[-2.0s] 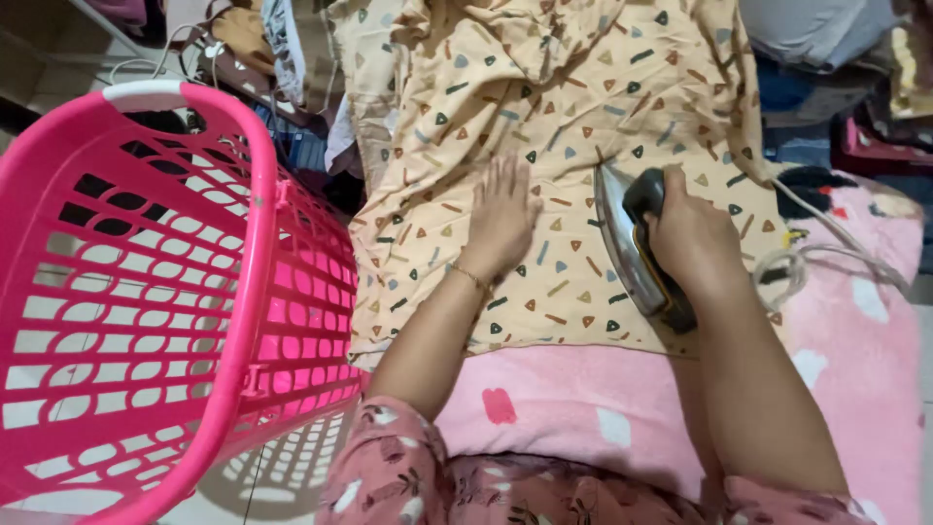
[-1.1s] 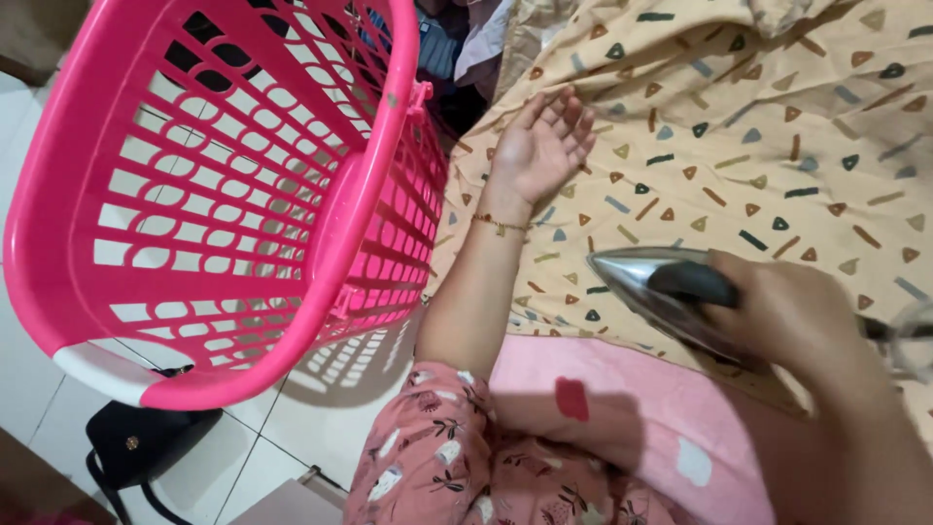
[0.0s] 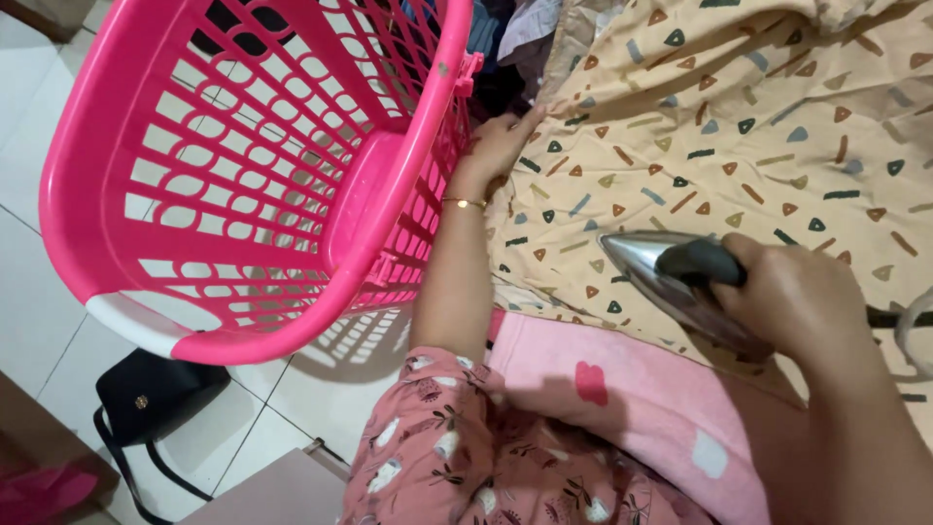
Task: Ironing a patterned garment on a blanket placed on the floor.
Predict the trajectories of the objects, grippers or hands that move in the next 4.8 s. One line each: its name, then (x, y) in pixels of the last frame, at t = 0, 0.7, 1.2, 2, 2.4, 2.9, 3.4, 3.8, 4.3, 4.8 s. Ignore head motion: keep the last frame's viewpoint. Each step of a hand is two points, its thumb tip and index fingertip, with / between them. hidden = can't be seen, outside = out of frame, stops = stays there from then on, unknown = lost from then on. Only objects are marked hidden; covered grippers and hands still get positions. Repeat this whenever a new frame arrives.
steel iron with black handle: (691, 286) (918, 310) (738, 175) (817, 167) (815, 255) (826, 193) (882, 293) (699, 194) (862, 301) (618, 203)
beige patterned garment: (714, 168) (826, 114) (826, 114) (826, 114) (826, 114) (826, 114) (826, 114) (826, 114) (826, 114) (772, 124)
left hand: (540, 112)/(521, 131) (592, 100)/(575, 41) (590, 132)/(571, 88) (588, 126)/(569, 86) (576, 125)/(559, 83) (580, 118)/(563, 78) (580, 124)/(562, 83) (562, 112)/(557, 84) (552, 114)/(553, 91) (503, 112)/(501, 119)
right hand: (713, 282)/(719, 270) outside (746, 162)/(754, 140) (827, 159)/(841, 135) (849, 250)/(849, 222) (840, 187)/(856, 165) outside (719, 189)/(719, 164) (903, 298)/(922, 283) (630, 191)/(627, 176)

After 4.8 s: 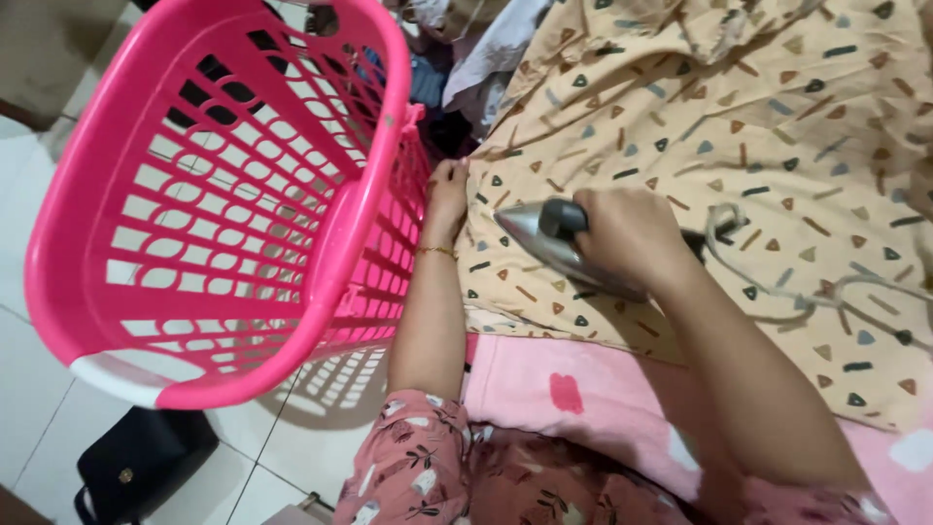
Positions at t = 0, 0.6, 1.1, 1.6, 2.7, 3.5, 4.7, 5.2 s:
steel iron with black handle: (577, 245) (593, 295) (553, 299) (606, 312) outside outside outside outside
beige patterned garment: (707, 168) (669, 183) (650, 181) (652, 183) (709, 177) (721, 165) (787, 215) (769, 212)
left hand: (466, 159)/(465, 166) (475, 162)/(463, 142) (446, 301)/(440, 295) (441, 324)/(435, 313) (575, 250)/(556, 196) outside (815, 182)/(835, 161) (532, 217)/(498, 211)
right hand: (587, 234)/(583, 220) (611, 302)/(601, 278) (576, 293)/(585, 272) (636, 313)/(645, 290) outside outside outside unknown

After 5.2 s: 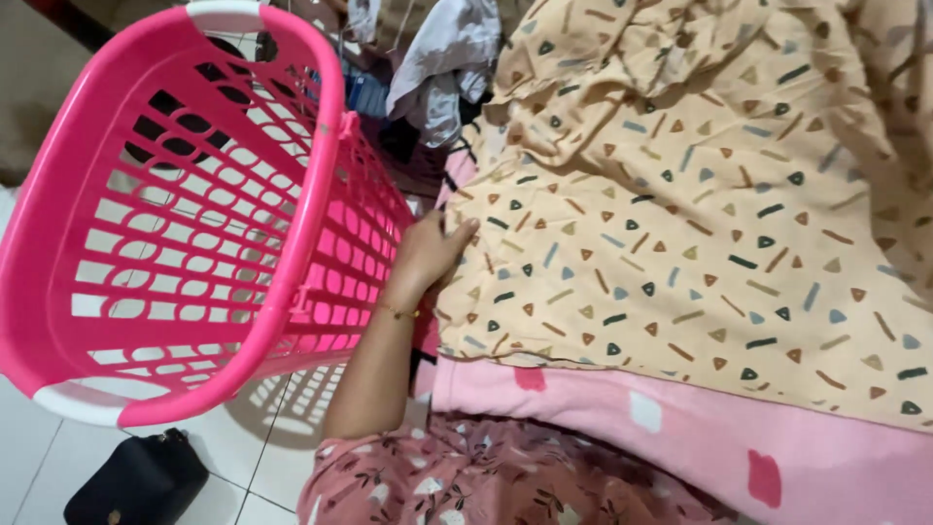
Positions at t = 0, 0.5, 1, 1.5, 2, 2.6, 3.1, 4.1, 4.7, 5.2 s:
steel iron with black handle: (876, 247) (716, 240) (526, 193) (591, 257) (590, 262) (516, 237) (514, 267) (475, 351) (556, 311) (530, 285)
beige patterned garment: (692, 197) (636, 179) (634, 177) (644, 177) (651, 178) (640, 190) (638, 196) (618, 211) (564, 184) (564, 184)
left hand: (474, 225)/(444, 224) (471, 187)/(466, 184) (463, 233)/(449, 209) (494, 153)/(487, 168) (478, 128)/(465, 132) (470, 208)/(463, 212) (466, 212)/(457, 213) (457, 199)/(454, 201) (397, 62)/(409, 59) (364, 57)/(354, 46)

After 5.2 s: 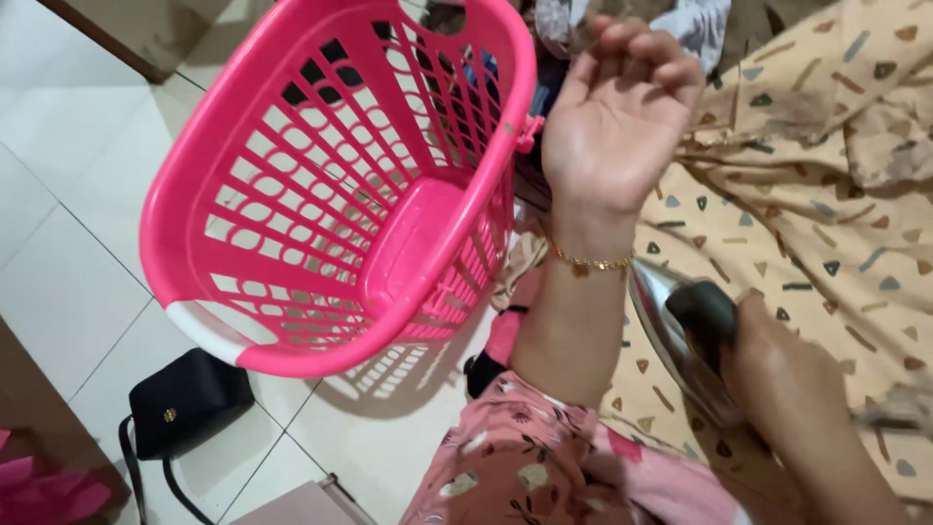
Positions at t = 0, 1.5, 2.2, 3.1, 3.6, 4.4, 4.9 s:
steel iron with black handle: (694, 335) (771, 379) (772, 417) (787, 421) (822, 337) (844, 345) (731, 371)
left hand: (598, 45)/(602, 31) (558, 126)/(560, 121) (563, 129)/(565, 122) (606, 116)/(609, 110) (617, 106)/(619, 101) (621, 101)/(622, 96) (612, 116)/(615, 111)
right hand: (733, 338)/(748, 317) (825, 389)/(838, 358) (819, 436)/(844, 421) (832, 444)/(863, 431) (863, 349)/(899, 332) (891, 353)/(925, 349) (757, 390)/(786, 370)

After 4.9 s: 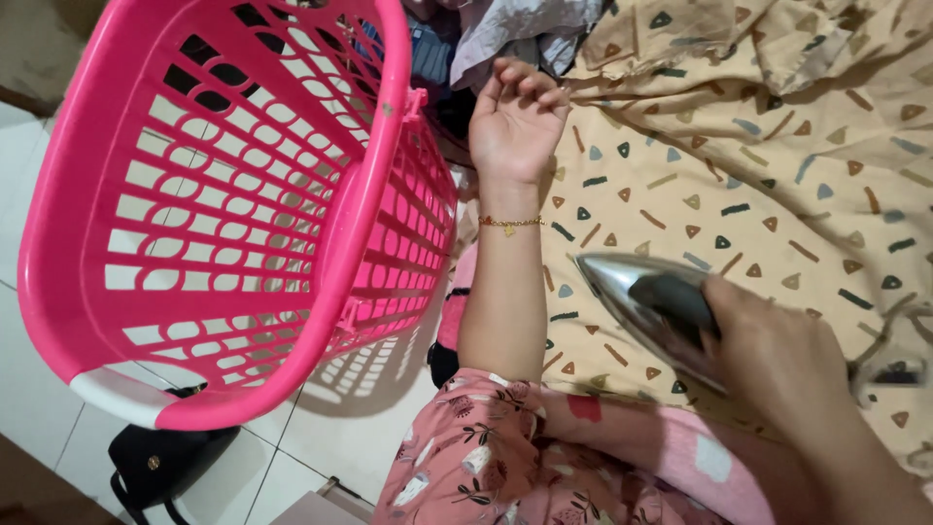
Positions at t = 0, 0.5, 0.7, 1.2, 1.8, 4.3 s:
steel iron with black handle: (668, 314) outside outside (835, 359) outside outside
beige patterned garment: (751, 190) (751, 190) (751, 190) (751, 190) (751, 190) (805, 288)
left hand: (498, 72)/(497, 67) (518, 87)/(520, 81) (517, 85)/(522, 80) (508, 66)/(517, 66) (778, 322)/(782, 301) (491, 434)/(498, 402)
right hand: (695, 327)/(717, 301) (923, 403)/outside outside (929, 397)/outside outside outside

